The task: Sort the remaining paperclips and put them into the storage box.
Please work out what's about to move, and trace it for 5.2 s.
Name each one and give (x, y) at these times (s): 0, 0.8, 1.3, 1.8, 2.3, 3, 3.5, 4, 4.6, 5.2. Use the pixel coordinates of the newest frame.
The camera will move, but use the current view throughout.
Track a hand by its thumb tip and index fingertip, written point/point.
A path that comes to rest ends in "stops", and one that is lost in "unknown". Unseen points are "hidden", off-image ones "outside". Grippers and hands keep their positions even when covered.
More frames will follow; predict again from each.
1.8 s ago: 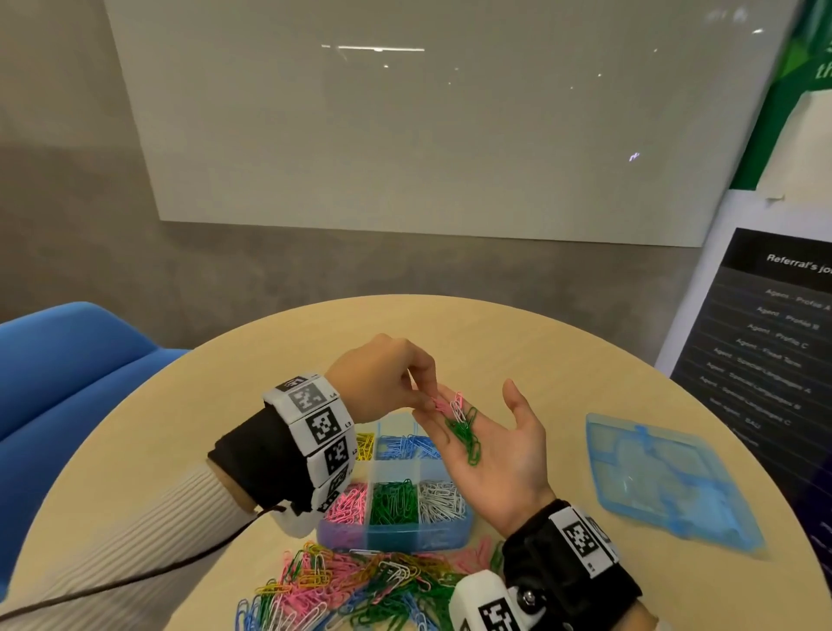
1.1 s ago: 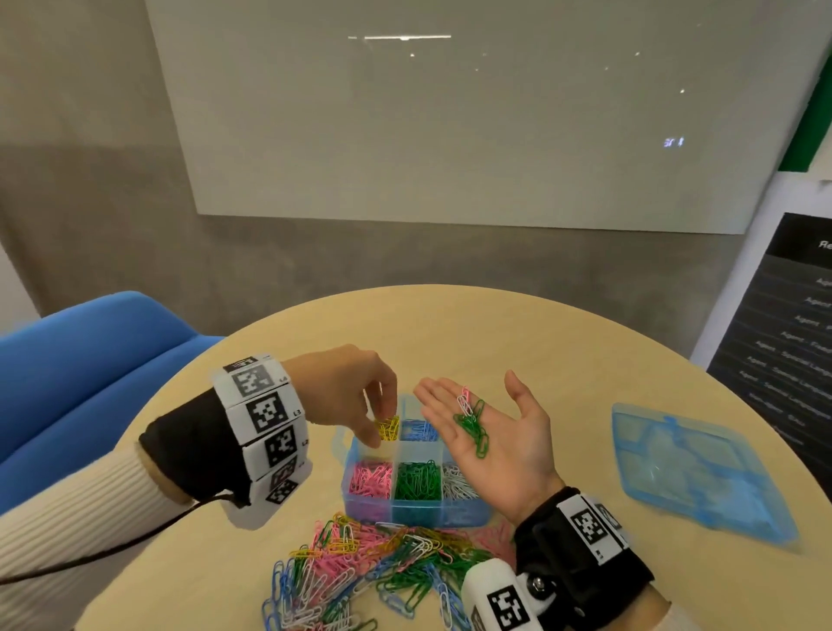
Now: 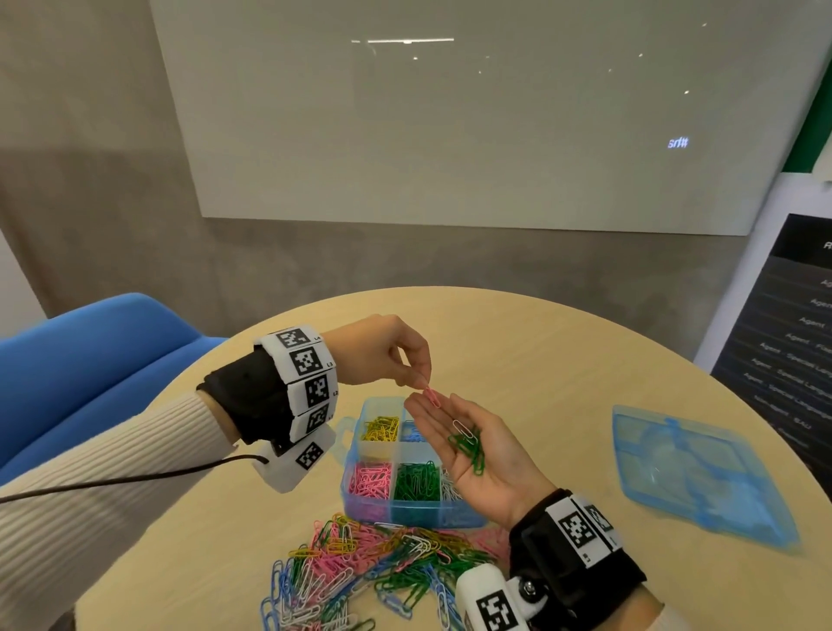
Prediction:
bunch of mostly green paperclips: (468, 446) (510, 419) (519, 415) (525, 413) (525, 414) (522, 412) (507, 413) (521, 417) hidden hidden
white paperclip: (462, 429) (505, 401) (515, 397) (521, 397) (521, 397) (518, 397) (506, 397) hidden hidden hidden
left hand: (424, 381)/(426, 383) (445, 421)/(446, 417) (447, 425)/(449, 419) (452, 405)/(456, 404) (440, 442)/(446, 427) (496, 399)/(477, 393) (500, 390)/(497, 385) (470, 396)/(473, 393) (359, 442)/(373, 451) (437, 582)/(463, 528)
right hand: (446, 397)/(415, 399) (535, 364)/(478, 359) (543, 361)/(489, 356) (547, 363)/(494, 357) (546, 362)/(494, 356) (550, 363)/(494, 359) (543, 362)/(484, 365) (557, 369)/(495, 363) (481, 363)/(449, 367) (552, 352)/(488, 341)

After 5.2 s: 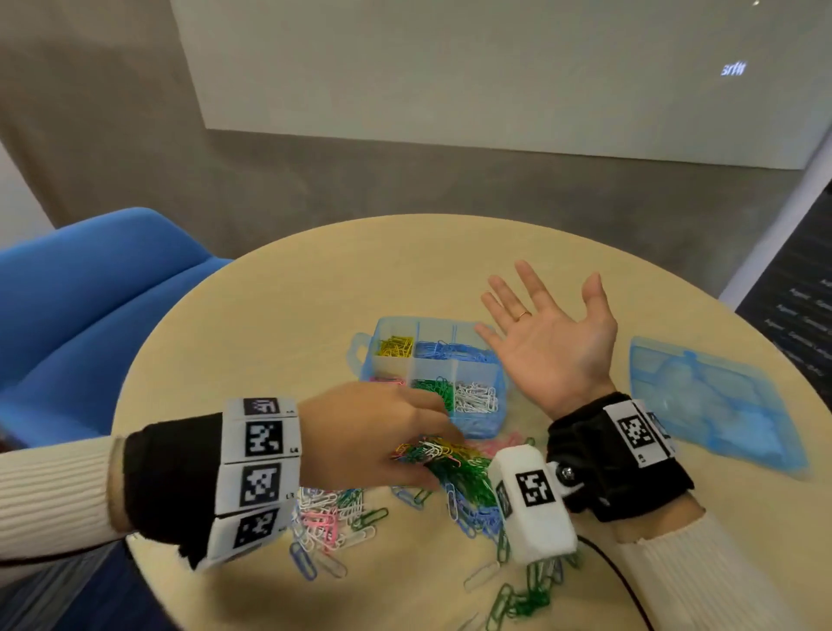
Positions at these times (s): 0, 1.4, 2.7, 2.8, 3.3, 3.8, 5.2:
handful of green and pink paperclips: hidden (388, 510) (425, 417) (416, 419) (393, 405) (385, 401) (381, 348)
left hand: (449, 479)/(475, 436) (414, 539)/(418, 496) (428, 393)/(461, 387) (424, 391)/(462, 388) (410, 381)/(429, 399) (398, 373)/(437, 376) (387, 324)/(424, 326)
right hand: (582, 271)/(512, 259) (451, 515)/(468, 449) (436, 421)/(412, 386) (439, 401)/(421, 377) (437, 389)/(432, 387) (394, 399)/(381, 392) (397, 337)/(400, 336)

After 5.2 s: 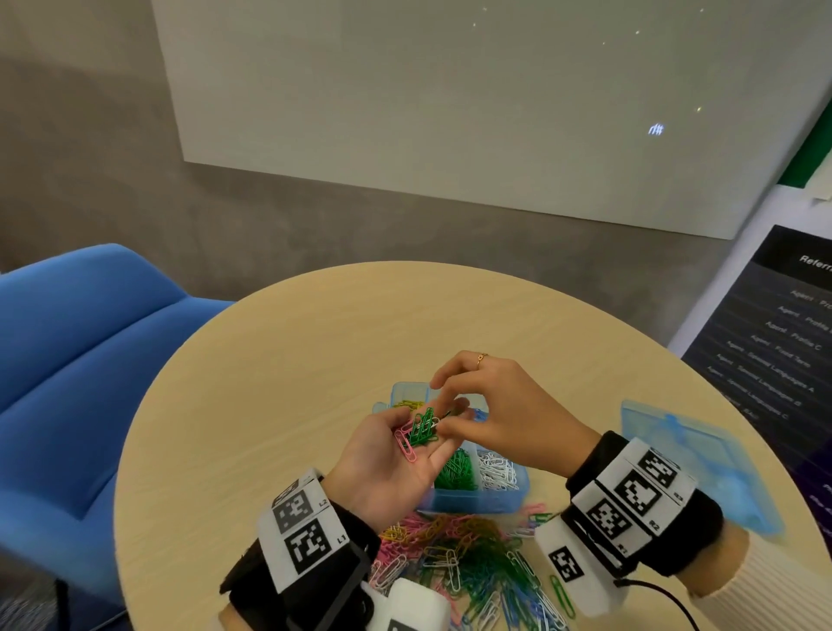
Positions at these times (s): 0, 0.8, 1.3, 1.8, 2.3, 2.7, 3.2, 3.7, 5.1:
handful of green and pink paperclips: (417, 432) (434, 437) (423, 435) (419, 447) (408, 441) (389, 428) (404, 435) (403, 437) (385, 442)
green paperclip: hidden hidden hidden hidden (416, 419) (459, 393) hidden hidden hidden
left hand: (424, 408)/(459, 410) (435, 413)/(471, 417) (421, 412)/(458, 409) (435, 419)/(465, 424) (417, 411)/(453, 405) (378, 409)/(418, 399) (398, 407)/(439, 407) (407, 413)/(443, 415) (379, 413)/(422, 404)
right hand: (436, 423)/(439, 421) (452, 399)/(453, 398) (504, 404)/(507, 411) (433, 449)/(406, 425) (423, 420)/(416, 413) (466, 403)/(467, 408) (439, 418)/(434, 419) (430, 414)/(428, 415) (461, 417)/(460, 428)

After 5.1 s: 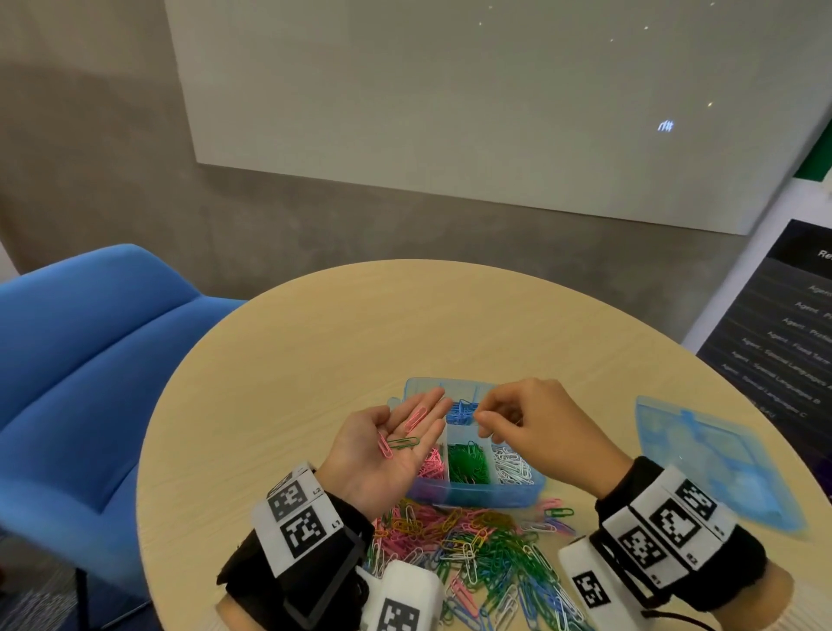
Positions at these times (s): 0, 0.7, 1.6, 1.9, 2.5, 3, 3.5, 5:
handful of green and pink paperclips: (400, 436) (397, 431) (391, 425) (383, 422) (388, 436) (388, 424) hidden hidden
green paperclip: (404, 442) (401, 437) (395, 432) (387, 428) (396, 436) hidden hidden hidden
left hand: (394, 407)/(436, 398) (391, 400)/(434, 391) (386, 396)/(430, 386) (378, 393)/(421, 380) (402, 395)/(407, 398) (388, 393)/(426, 382) (403, 390)/(437, 385) (457, 401)/(460, 401)
right hand: (476, 411)/(475, 422) (467, 453)/(476, 441) (455, 462)/(463, 449) (458, 429)/(468, 432) (398, 438)/(398, 429) (472, 412)/(482, 412) (509, 454)/(519, 465) (501, 519)/(497, 504)

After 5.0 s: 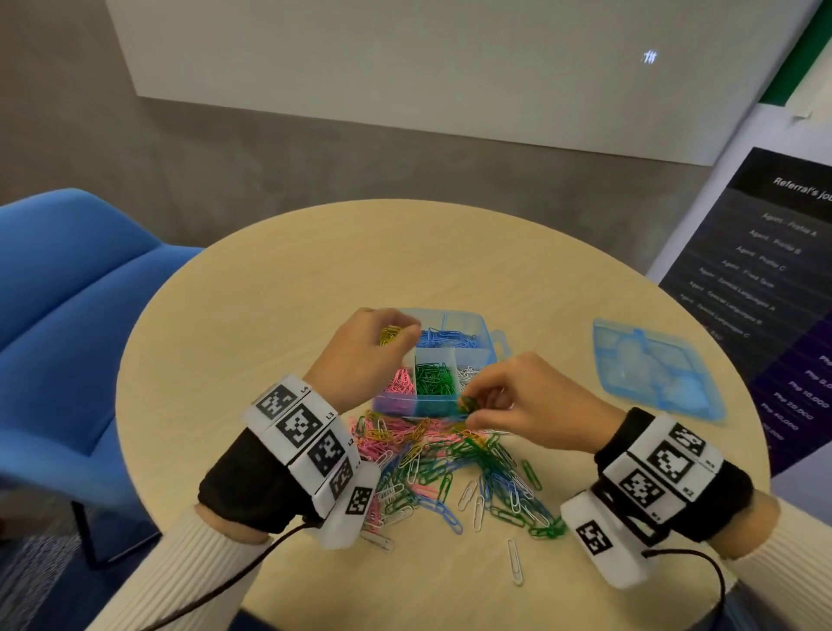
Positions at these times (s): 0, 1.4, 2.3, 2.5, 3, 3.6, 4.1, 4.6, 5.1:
small bunch of green paperclips: (467, 405) (438, 387) (417, 361) (411, 361) (422, 338) hidden hidden hidden hidden
left hand: (419, 319)/(425, 321) (421, 349)/(477, 363) (382, 317)/(440, 340) (383, 313)/(441, 329) (393, 320)/(437, 328) (374, 303)/(435, 319) (401, 294)/(431, 302) (376, 289)/(406, 287) (419, 404)/(417, 392)
right hand: (463, 420)/(459, 409) (426, 292)/(426, 303) (440, 347)/(436, 348) (422, 348)/(412, 344) (418, 339)/(420, 336) (391, 340)/(391, 341) (445, 306)/(448, 305) (510, 359)/(511, 351) (524, 386)/(528, 388)

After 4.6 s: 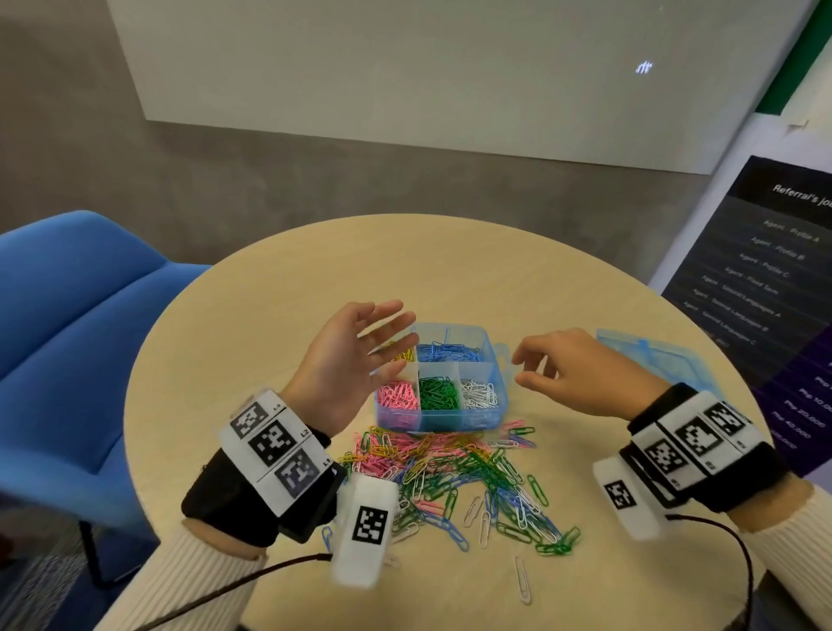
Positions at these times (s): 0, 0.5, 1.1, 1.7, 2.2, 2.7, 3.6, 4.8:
handful of mixed-colour paperclips: hidden hidden hidden hidden (414, 412) (534, 447) (528, 442) (509, 447)
left hand: (378, 306)/(408, 303) (423, 420)/(421, 408) (411, 490)/(376, 424) (357, 460)/(354, 469) (409, 406)/(399, 417) (523, 444)/(522, 429) (527, 436)/(529, 422) (478, 398)/(479, 396)
right hand: (513, 372)/(514, 364) (528, 399)/(532, 401) (522, 386)/(532, 406) (524, 392)/(535, 414) (490, 428)/(439, 457) (508, 422)/(510, 422) (521, 395)/(483, 401) (504, 408)/(455, 414)

